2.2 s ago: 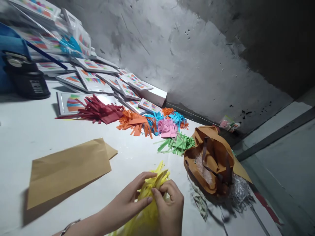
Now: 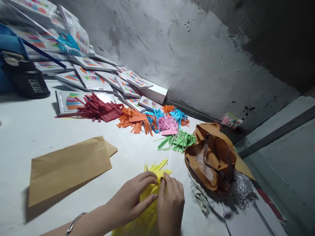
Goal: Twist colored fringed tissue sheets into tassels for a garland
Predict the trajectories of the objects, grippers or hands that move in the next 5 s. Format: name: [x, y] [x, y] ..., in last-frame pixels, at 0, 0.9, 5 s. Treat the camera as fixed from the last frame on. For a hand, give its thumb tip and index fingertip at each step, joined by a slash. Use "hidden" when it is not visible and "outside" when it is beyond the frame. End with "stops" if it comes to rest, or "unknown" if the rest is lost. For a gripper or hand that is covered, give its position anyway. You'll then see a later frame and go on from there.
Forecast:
brown paper envelope: [70, 170] [70, 170] [49, 138]
stack of folded yellow fringed sheets: [150, 193] [146, 201] [191, 136]
left hand: [153, 192]/[159, 188] [155, 180]/[160, 184] [76, 156]/[85, 150]
right hand: [164, 182]/[161, 174] [162, 187]/[154, 191] [168, 197]/[159, 183]

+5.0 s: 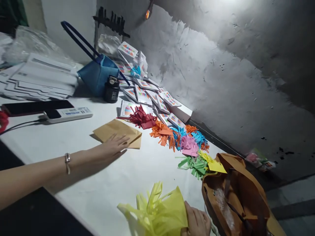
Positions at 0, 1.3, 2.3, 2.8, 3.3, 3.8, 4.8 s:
yellow fringed tissue sheet: [162, 213] [170, 208] [145, 197] [146, 198] [150, 196] [151, 193] [149, 200]
left hand: [128, 152]/[132, 148] [169, 209]/[168, 233] [138, 213]/[140, 219] [139, 209]/[139, 217] [146, 190]/[141, 197] [147, 183]/[147, 186] [143, 188]/[140, 193]
right hand: [189, 222]/[183, 202] [210, 211]/[200, 192] [151, 227]/[152, 215] [152, 226]/[146, 217] [162, 201]/[158, 208] [156, 208]/[150, 203] [159, 201]/[157, 198]

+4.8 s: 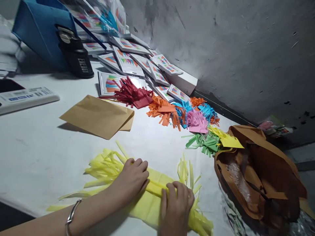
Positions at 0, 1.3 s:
left hand: [146, 176]/[143, 181] [152, 179]/[148, 185]
right hand: [167, 189]/[164, 186] [161, 197]/[155, 197]

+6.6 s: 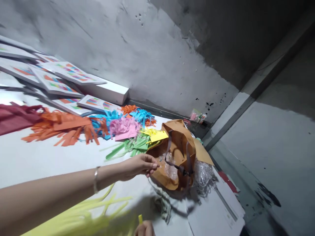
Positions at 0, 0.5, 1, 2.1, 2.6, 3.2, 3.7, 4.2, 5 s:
yellow fringed tissue sheet: [64, 223] [64, 223] [64, 223] [64, 223] [64, 223] [64, 223] outside outside outside
left hand: [161, 166]/[157, 170] outside outside outside outside outside outside outside outside

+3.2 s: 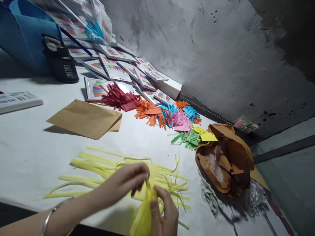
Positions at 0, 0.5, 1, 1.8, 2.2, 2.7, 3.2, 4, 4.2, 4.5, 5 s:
yellow fringed tissue sheet: [144, 211] [89, 132] stops
yellow fringed tissue sheet: [129, 174] [133, 182] [139, 196] [140, 198] [143, 196] [144, 193] [143, 191] [140, 196] [138, 195] [131, 192] [140, 198]
left hand: [148, 174]/[144, 181] [125, 145]/[129, 139] [114, 155]/[126, 150] [121, 205]/[133, 207] [132, 181]/[127, 192] [129, 177]/[130, 183] [139, 185]/[144, 176] [128, 180]/[126, 187] [129, 181]/[127, 188] [114, 168]/[118, 169] [130, 187]/[127, 193]
right hand: [158, 200]/[154, 192] [146, 197]/[141, 186] [152, 210]/[146, 203] [145, 210]/[137, 204] [152, 192]/[148, 198] [157, 181]/[156, 180] [146, 196]/[140, 197] [152, 187]/[150, 192] [142, 194]/[137, 193] [143, 192]/[135, 194] [146, 200]/[140, 198]

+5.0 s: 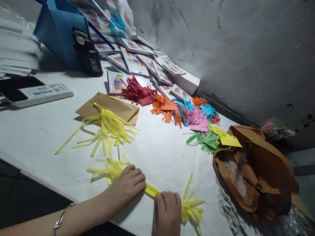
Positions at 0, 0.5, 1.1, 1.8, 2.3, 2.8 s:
yellow fringed tissue sheet: [152, 191] [152, 189] [149, 188] [153, 191] [151, 193] [161, 224]
left hand: [144, 184]/[141, 190] [144, 176]/[143, 183] [148, 183]/[146, 190] [145, 181]/[145, 186] [149, 188]/[146, 193] [171, 209]/[160, 213]
right hand: [160, 201]/[154, 198] [162, 192]/[159, 189] [155, 192]/[148, 194] [164, 191]/[162, 196] [157, 194]/[152, 195] [174, 214]/[170, 209]

